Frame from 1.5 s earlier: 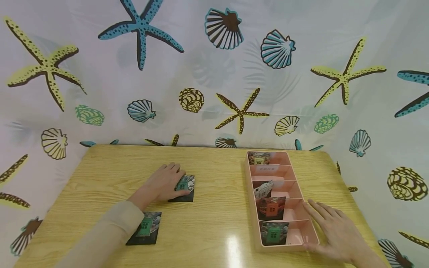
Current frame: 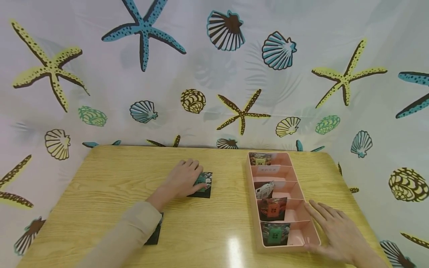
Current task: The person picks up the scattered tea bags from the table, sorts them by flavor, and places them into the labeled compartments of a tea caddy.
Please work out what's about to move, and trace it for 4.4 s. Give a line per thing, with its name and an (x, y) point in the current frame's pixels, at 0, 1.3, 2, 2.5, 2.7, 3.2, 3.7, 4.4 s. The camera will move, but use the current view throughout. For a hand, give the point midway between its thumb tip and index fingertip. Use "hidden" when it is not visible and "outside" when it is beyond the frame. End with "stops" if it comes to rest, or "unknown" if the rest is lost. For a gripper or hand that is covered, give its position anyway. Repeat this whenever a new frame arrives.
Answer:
dark tea bag with teal label and white flowers: (200, 184) (224, 176) (236, 167) (249, 161) (255, 162) (266, 165) (266, 172) (268, 174)
left hand: (194, 174) (214, 165) (224, 157) (236, 152) (241, 153) (250, 156) (253, 162) (253, 166)

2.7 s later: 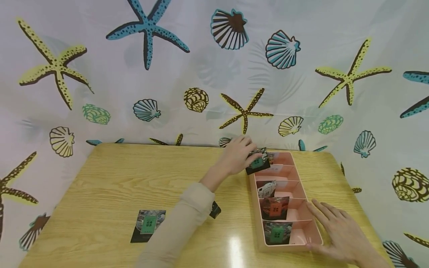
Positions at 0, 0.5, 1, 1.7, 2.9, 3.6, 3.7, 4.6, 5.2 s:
dark tea bag with teal label and white flowers: (257, 161) (268, 164) (269, 171) stops
left hand: (243, 152) (252, 155) (255, 162) (255, 166) (216, 174) (185, 187) (181, 191) (153, 213) (153, 212)

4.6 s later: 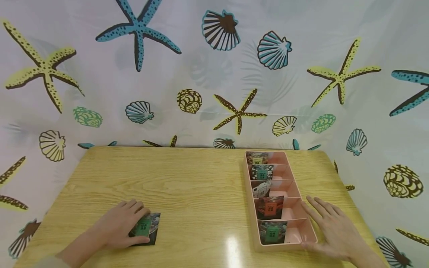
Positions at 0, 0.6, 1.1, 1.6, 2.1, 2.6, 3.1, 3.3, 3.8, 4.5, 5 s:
dark tea bag with green label: (143, 229) (143, 227) (152, 226) (154, 224) (162, 221) (185, 224) (209, 222) (218, 220) (241, 217) (271, 218) (278, 225)
left hand: (147, 216) (148, 215) (154, 211) (156, 209) (163, 205) (183, 207) (203, 206) (211, 204) (231, 202) (258, 203) (264, 210)

